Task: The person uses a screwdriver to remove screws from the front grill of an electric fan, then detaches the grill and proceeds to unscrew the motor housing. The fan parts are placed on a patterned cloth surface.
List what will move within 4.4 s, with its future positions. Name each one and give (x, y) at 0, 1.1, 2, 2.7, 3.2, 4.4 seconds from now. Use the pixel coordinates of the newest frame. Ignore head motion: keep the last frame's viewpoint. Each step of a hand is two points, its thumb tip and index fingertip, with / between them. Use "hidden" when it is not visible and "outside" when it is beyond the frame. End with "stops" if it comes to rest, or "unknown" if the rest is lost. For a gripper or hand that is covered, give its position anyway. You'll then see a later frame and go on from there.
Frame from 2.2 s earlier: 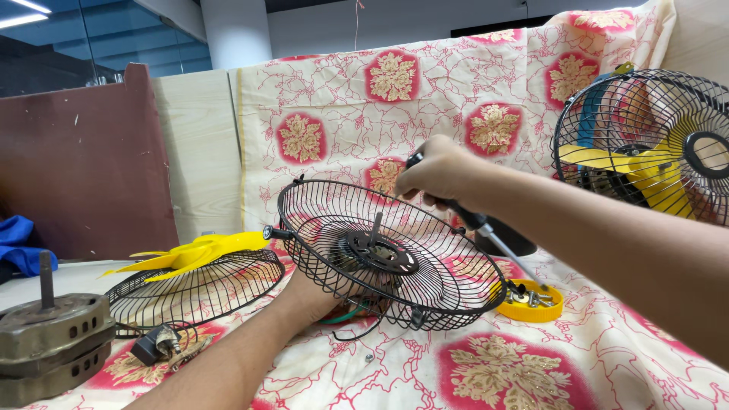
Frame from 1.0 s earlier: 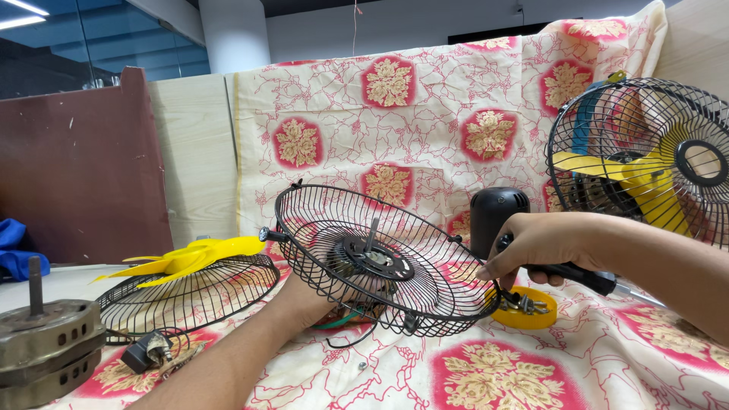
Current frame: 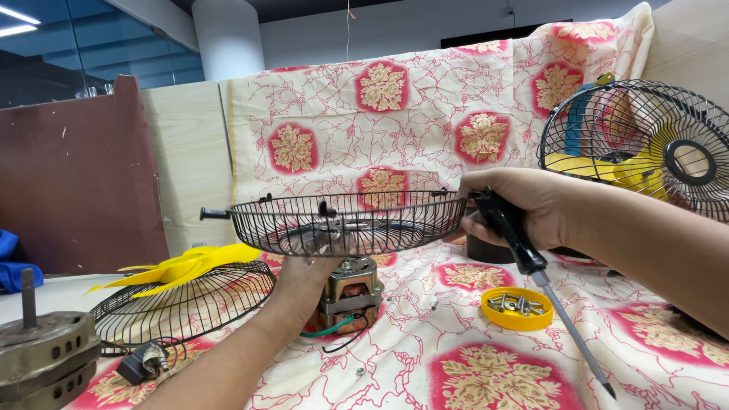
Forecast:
black wire fan grill with metal hub: (347, 223) (333, 231) (331, 258) stops
black-handled screwdriver: (529, 260) (425, 256) (497, 271) (513, 293) (495, 266) (424, 197)
brass-coloured fan motor with green wire: (349, 292) (336, 296) (389, 307) stops
left hand: (342, 253)/(349, 248) (346, 294)/(348, 267) (406, 309)/(397, 263) (403, 344)/(403, 266) (392, 341)/(394, 269) (415, 331)/(403, 277)
right hand: (459, 188)/(469, 206) (399, 210)/(400, 223) (463, 197)/(466, 213) (515, 232)/(507, 231) (516, 212)/(510, 219) (415, 130)/(411, 94)

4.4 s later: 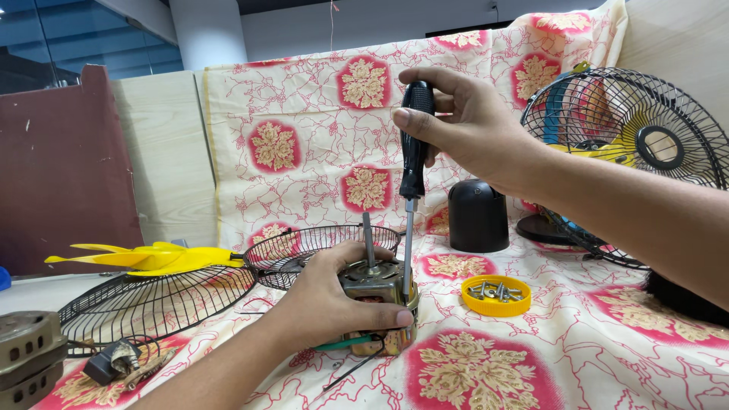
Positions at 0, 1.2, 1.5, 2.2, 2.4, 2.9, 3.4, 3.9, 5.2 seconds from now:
black-handled screwdriver: (411, 188) (402, 194) (394, 194) (398, 194) (400, 195) (397, 193) (394, 193) (404, 192) (464, 219)
brass-coloured fan motor with green wire: (377, 303) (378, 305) (377, 304) (377, 305) (376, 305) (376, 304) (374, 305) (375, 301) (347, 304)
left hand: (403, 323)/(391, 269) (396, 320)/(391, 265) (397, 319)/(392, 266) (397, 318)/(394, 264) (396, 318)/(391, 263) (395, 318)/(391, 265) (396, 317)/(391, 265) (378, 311)/(381, 261) (337, 278)/(367, 276)
right hand: (401, 120)/(397, 84) (390, 119)/(395, 80) (373, 119)/(378, 75) (381, 110)/(386, 80) (385, 113)/(392, 82) (377, 102)/(382, 82) (377, 91)/(364, 75) (407, 106)/(399, 79) (504, 166)/(492, 178)

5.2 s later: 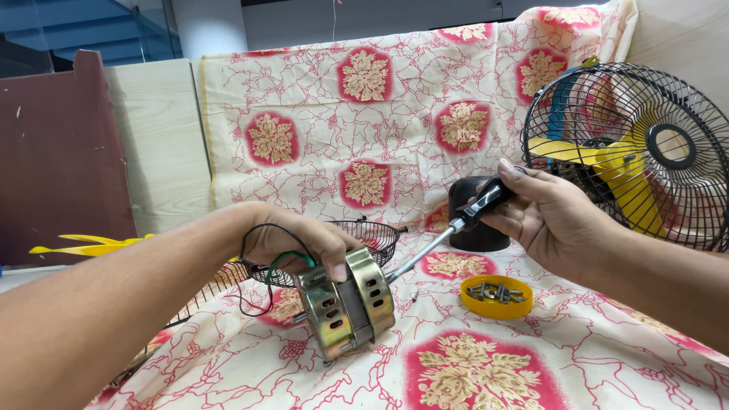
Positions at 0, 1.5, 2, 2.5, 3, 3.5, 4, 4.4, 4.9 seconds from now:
black-handled screwdriver: (467, 216) (476, 252) (477, 251) (480, 260) (482, 259) (481, 261) (480, 262) (482, 248) (481, 256)
left hand: (335, 275)/(366, 274) (338, 291)/(344, 256) (338, 288)/(340, 255) (339, 294)/(342, 258) (338, 291)/(343, 256) stops
right hand: (508, 162)/(496, 175) (542, 216)/(530, 228) (542, 216)/(534, 227) (550, 232)/(548, 260) (548, 227)/(517, 237) (556, 246)/(523, 231) (558, 239)/(518, 224) (563, 221)/(538, 201) (562, 231)/(538, 212)

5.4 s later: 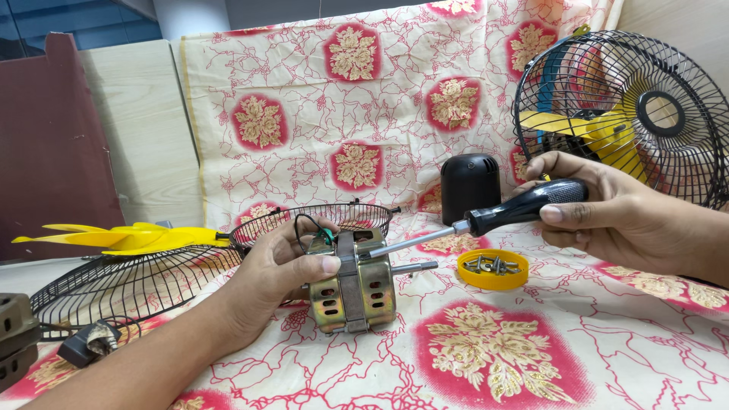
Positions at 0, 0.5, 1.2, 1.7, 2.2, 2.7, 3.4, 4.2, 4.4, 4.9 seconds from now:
right hand: (554, 209)/(539, 183) (545, 199)/(522, 180) (552, 204)/(522, 193) (551, 205)/(519, 176) (551, 211)/(522, 178) (545, 212)/(519, 183) (543, 205)/(518, 192) (550, 185)/(514, 193) (542, 212)/(518, 190) (549, 213)/(524, 188)

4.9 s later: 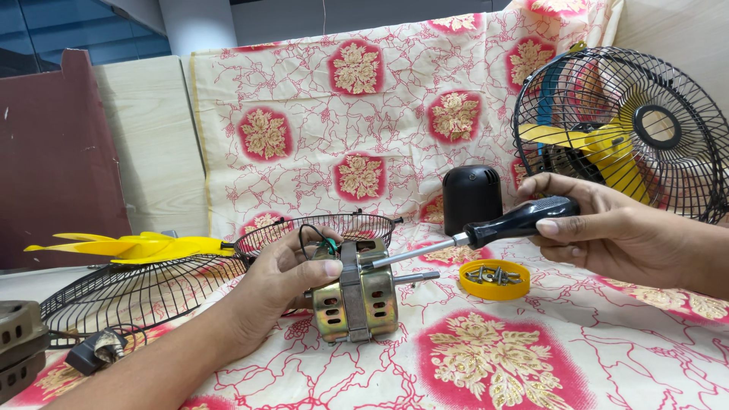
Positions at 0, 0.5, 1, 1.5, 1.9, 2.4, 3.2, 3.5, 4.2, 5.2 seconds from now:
right hand: (549, 226)/(524, 201) (547, 228)/(522, 206) (544, 218)/(517, 204) (543, 211)/(516, 208) (553, 194)/(511, 217) (550, 213)/(526, 208) (546, 206)/(524, 205) (551, 195)/(516, 212) (545, 200)/(515, 209) (544, 198)/(514, 216)

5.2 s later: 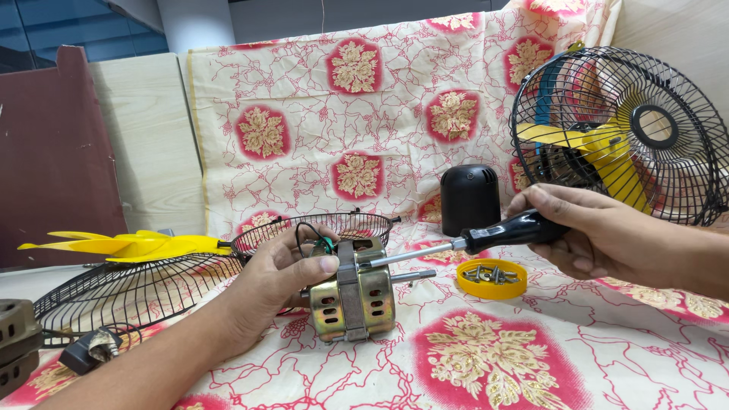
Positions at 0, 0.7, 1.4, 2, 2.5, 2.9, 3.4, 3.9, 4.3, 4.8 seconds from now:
right hand: (543, 196)/(513, 213) (539, 214)/(516, 192) (548, 208)/(520, 205) (545, 191)/(507, 212) (548, 198)/(519, 209) (545, 208)/(518, 189) (544, 210)/(518, 195) (544, 209)/(514, 193) (544, 200)/(507, 205) (545, 201)/(510, 204)

